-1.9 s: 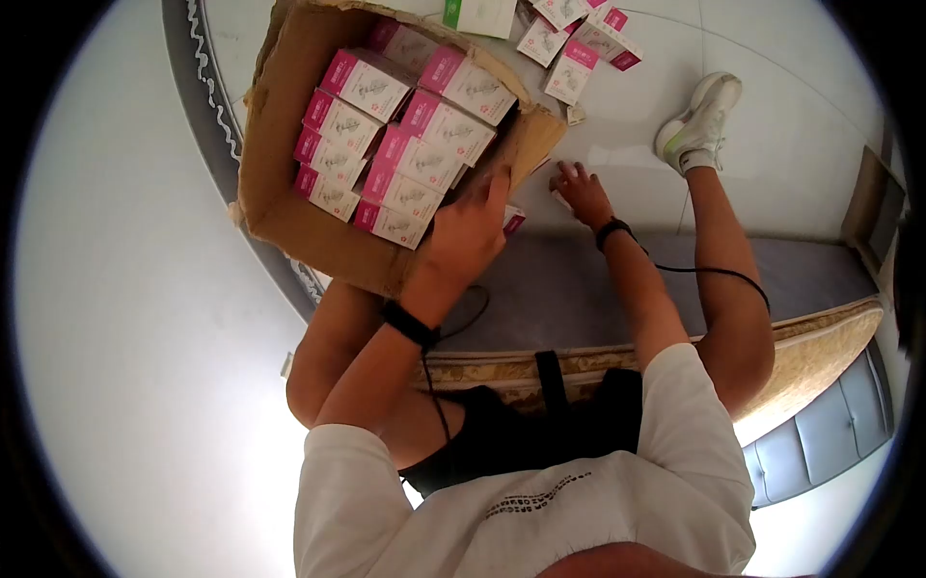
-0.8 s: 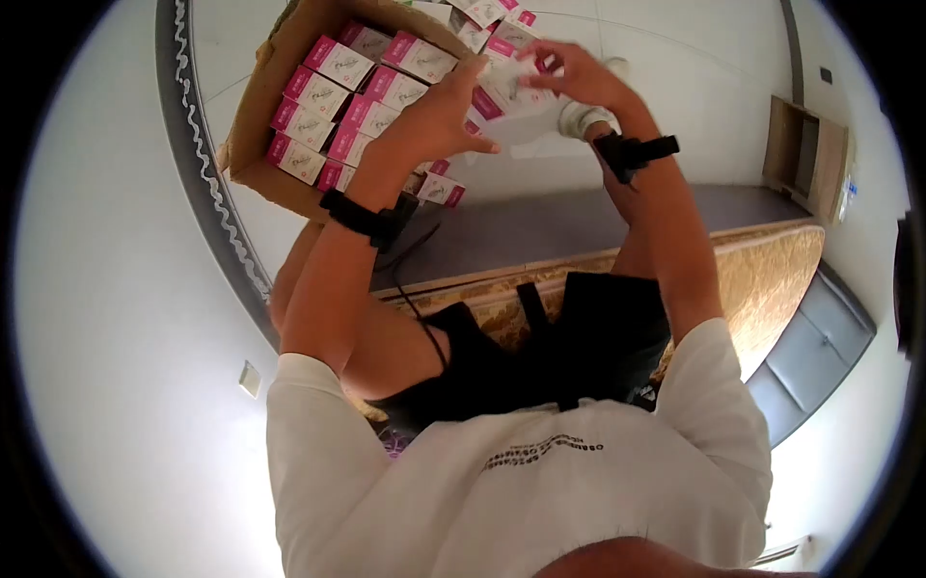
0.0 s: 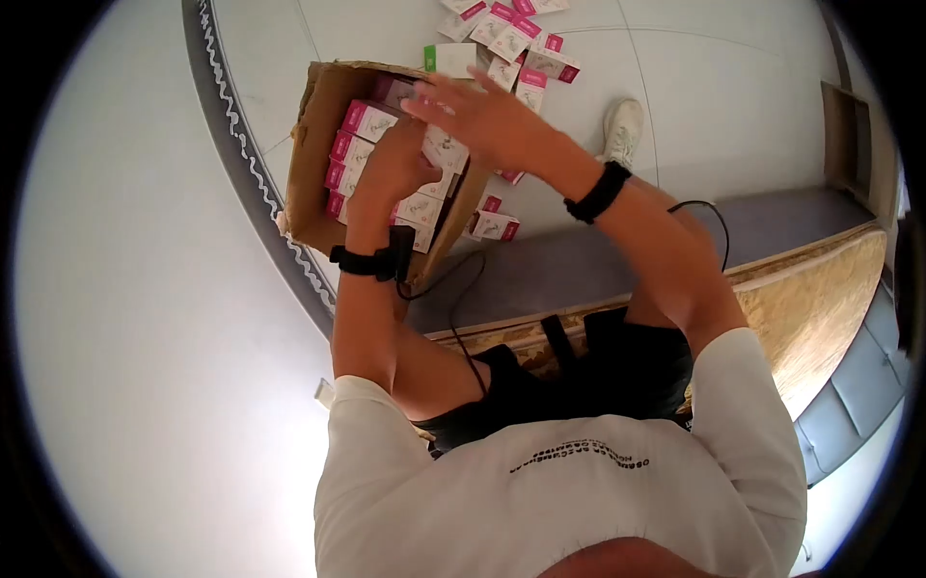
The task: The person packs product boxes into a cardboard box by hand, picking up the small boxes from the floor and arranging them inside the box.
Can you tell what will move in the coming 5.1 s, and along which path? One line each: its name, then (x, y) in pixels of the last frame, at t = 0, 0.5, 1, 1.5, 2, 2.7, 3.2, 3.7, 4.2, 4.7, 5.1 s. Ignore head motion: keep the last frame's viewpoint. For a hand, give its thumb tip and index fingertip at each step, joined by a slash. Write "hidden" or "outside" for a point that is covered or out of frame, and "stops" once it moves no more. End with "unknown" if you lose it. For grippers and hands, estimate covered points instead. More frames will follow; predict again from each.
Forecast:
large open cardboard box: (383, 166) (383, 166) (383, 166) (399, 178) (381, 163) (393, 162) (384, 161) stops
pink and white product box: (400, 104) (384, 125) (394, 90) stops
pink and white product box: (509, 175) (509, 175) (509, 175) (509, 175) (493, 155) (524, 110) (490, 69) (385, 108) (429, 92) (432, 81) (416, 83)
left hand: (438, 170)/(427, 118) (395, 185)/(372, 145) (393, 204)/(388, 182) (469, 180)/(451, 143) (487, 153)/(474, 130) (492, 172)/(477, 131) (449, 110)/(413, 84) (389, 103)/(352, 79) (463, 118)/(413, 56) (474, 106)/(423, 56) (461, 117)/(414, 76)
right hand: (467, 129)/(410, 96) (409, 154)/(399, 99) (402, 115)/(398, 85) (529, 87)/(539, 76) (505, 179)/(514, 149) (524, 141)/(527, 115) (528, 87)/(502, 36) (448, 87)/(443, 50) (473, 63)/(486, 46) (470, 54)/(460, 40) (427, 97)/(423, 44)

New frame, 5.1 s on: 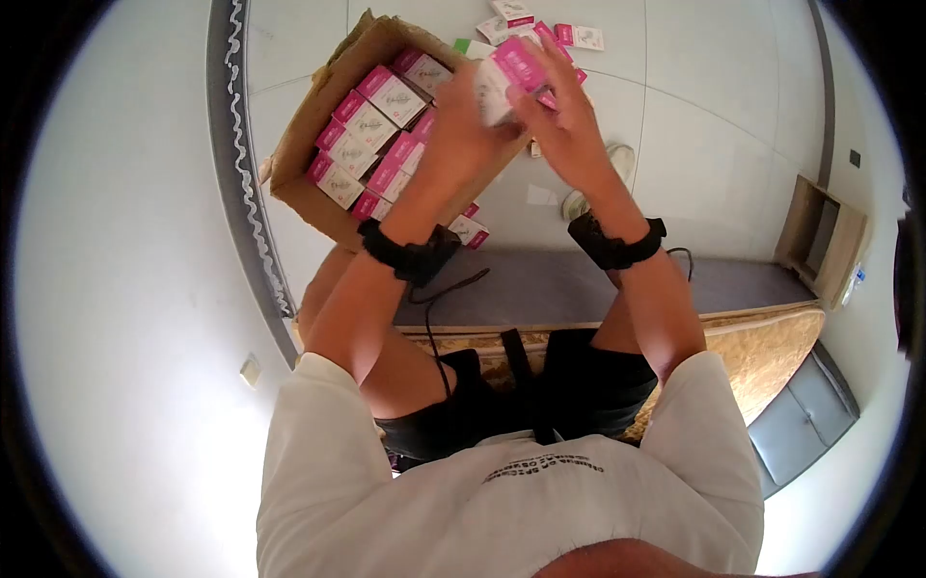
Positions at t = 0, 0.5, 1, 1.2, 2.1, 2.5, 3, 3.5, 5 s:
pink and white product box: (509, 75) (455, 97) (355, 98) (363, 107) (394, 66) (381, 65) (393, 67) (399, 64) (412, 70)
left hand: (523, 123)/(493, 65) (488, 164)/(438, 111) (412, 156)/(365, 105) (421, 153)/(381, 109) (408, 173)/(388, 126) (453, 233)/(452, 204) (456, 250)/(462, 211) (464, 240)/(469, 205) (456, 229)/(459, 210)
right hand: (517, 93)/(533, 43) (450, 103)/(490, 73) (353, 103)/(410, 50) (357, 119)/(393, 54) (405, 82)/(398, 46) (390, 78)/(392, 38) (399, 81)/(399, 39) (418, 81)/(403, 49) (436, 77)/(437, 63)

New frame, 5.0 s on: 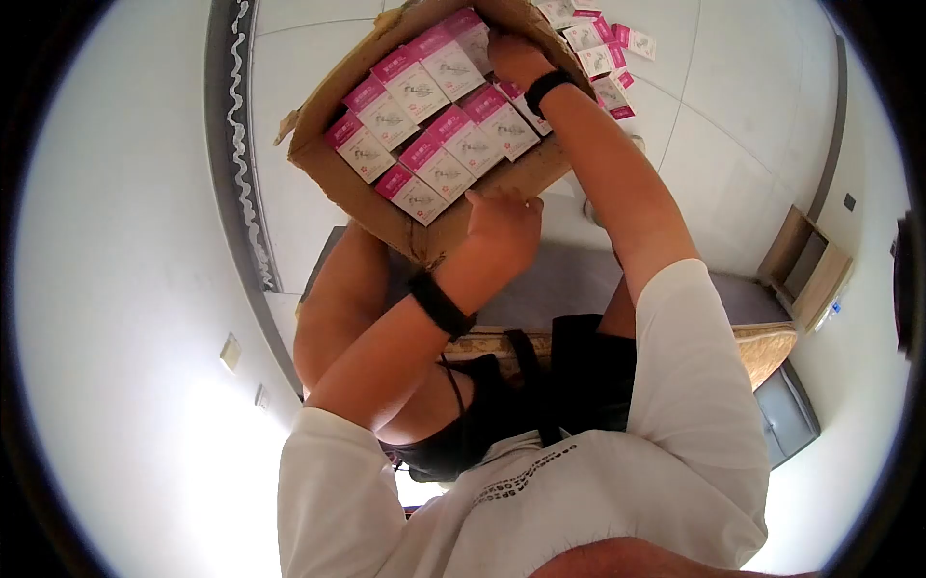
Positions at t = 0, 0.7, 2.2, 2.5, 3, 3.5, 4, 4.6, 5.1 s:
pink and white product box: hidden hidden (541, 233) (514, 217) (508, 217) (547, 201) (634, 165) (638, 145) (720, 198)
pink and white product box: hidden hidden hidden (490, 207) (490, 207) (490, 207) (490, 207) (490, 207) (464, 211)
left hand: (517, 230)/(520, 208) (523, 238)/(526, 204) (517, 218)/(533, 193) (505, 192)/(526, 166) (510, 200)/(539, 175) (511, 203)/(539, 179) (565, 233)/(565, 212) (580, 255)/(582, 242) (467, 195)/(446, 203)
right hand: (495, 51)/(498, 37) (487, 80)/(511, 75) (664, 126)/(651, 120) (494, 234)/(504, 210) (489, 225)/(494, 205) (520, 191)/(519, 166) (607, 138)/(609, 133) (618, 158)/(625, 130) (686, 189)/(687, 150)

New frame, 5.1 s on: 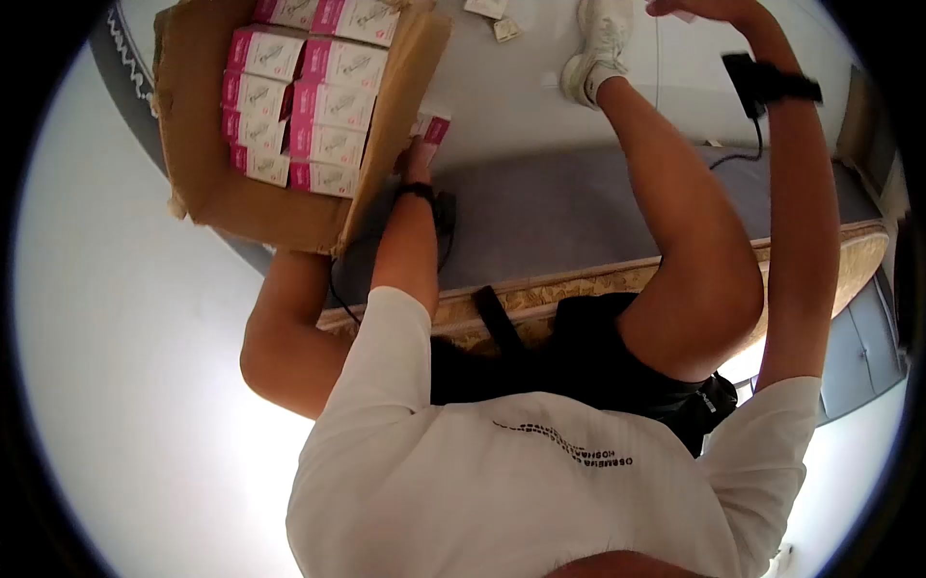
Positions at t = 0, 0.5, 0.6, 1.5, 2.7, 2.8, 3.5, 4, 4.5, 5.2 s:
pink and white product box: (680, 13) (656, 53) (655, 54) (652, 47) outside outside (123, 301) (151, 141) (157, 129) hidden
pink and white product box: (417, 155) (429, 143) (431, 139) (454, 105) (521, 223) (434, 328) (159, 202) (165, 191) (176, 173) (177, 116)
pink and white product box: (430, 127) (430, 127) (430, 127) (455, 91) (485, 265) (441, 357) (204, 256) (201, 262) (203, 255) (175, 241)
left hand: (419, 135)/(407, 150) (426, 127)/(420, 122) (425, 126)/(418, 125) (462, 118)/(470, 91) (542, 230)/(509, 104) (501, 318)/(442, 170) (188, 194)/(164, 158) (185, 192)/(168, 157) (193, 182)/(174, 150) (141, 168)/(143, 155)
right hand: (662, 28)/outside (669, 86)/(662, 32) (665, 86)/(658, 32) (649, 85)/(642, 39) unknown

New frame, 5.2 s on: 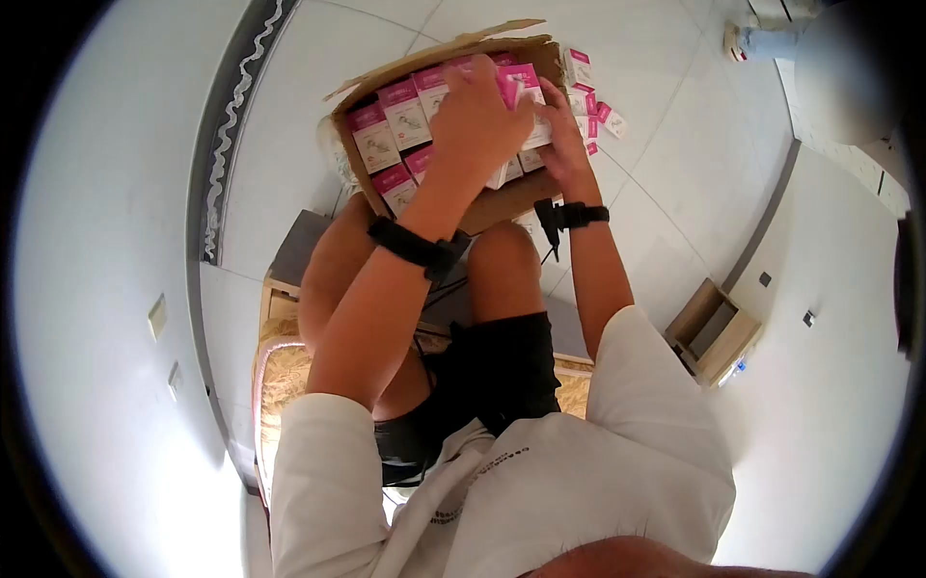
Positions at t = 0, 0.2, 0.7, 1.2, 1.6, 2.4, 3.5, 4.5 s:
pink and white product box: (524, 101) (507, 80) stops
pink and white product box: (501, 162) (516, 130) (504, 107) (482, 121) (380, 123) (372, 138) stops
pink and white product box: hidden hidden hidden hidden hidden hidden (639, 135) (406, 120)
left hand: (528, 102)/(480, 66) (522, 146)/(493, 101) (517, 120)/(472, 83) (585, 150)/(550, 98) (575, 128)/(541, 89) (556, 226)/(555, 178) (555, 219)/(549, 198) (521, 253)/(516, 236)
right hand: (536, 101)/(539, 80) (512, 89)/(523, 67) (499, 89)/(499, 67) (485, 127)/(497, 98) (411, 134)/(411, 106) (635, 156)/(628, 146) (660, 137)/(658, 126) (410, 111)/(404, 74)

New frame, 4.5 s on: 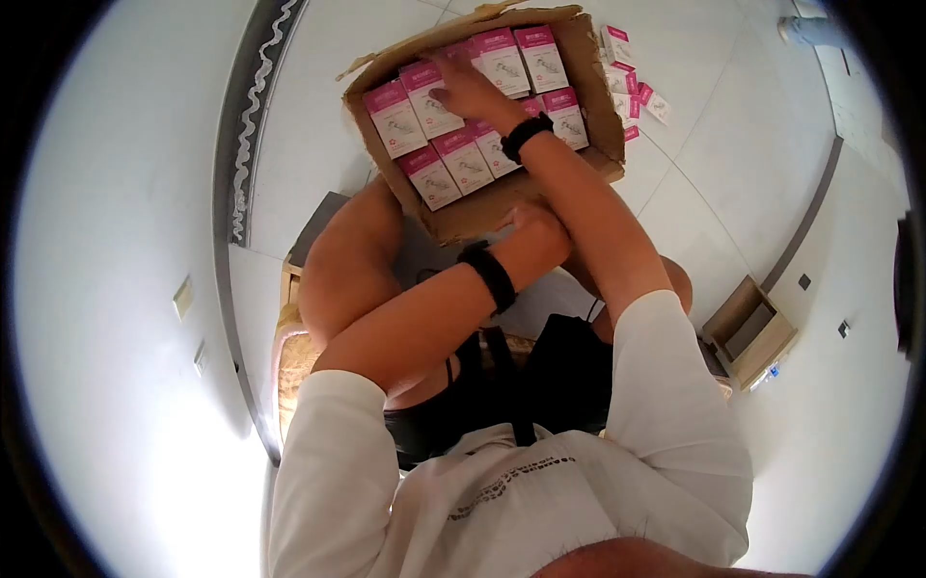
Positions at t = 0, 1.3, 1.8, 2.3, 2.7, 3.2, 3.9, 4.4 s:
pink and white product box: (431, 98) (430, 88) (426, 81) (433, 74) (435, 84) stops
left hand: (554, 242)/(550, 223) (541, 269)/(547, 235) (550, 249)/(556, 224) (544, 259)/(548, 233) (559, 255)/(563, 228) (555, 259)/(557, 225) (574, 209)/(596, 167) (564, 194)/(584, 166)
right hand: (434, 89)/(425, 50) (432, 129)/(403, 98) (430, 138)/(381, 97) (422, 132)/(376, 91) (413, 135)/(375, 110) (405, 139)/(376, 121) (675, 89)/(670, 86) (592, 109)/(614, 86)

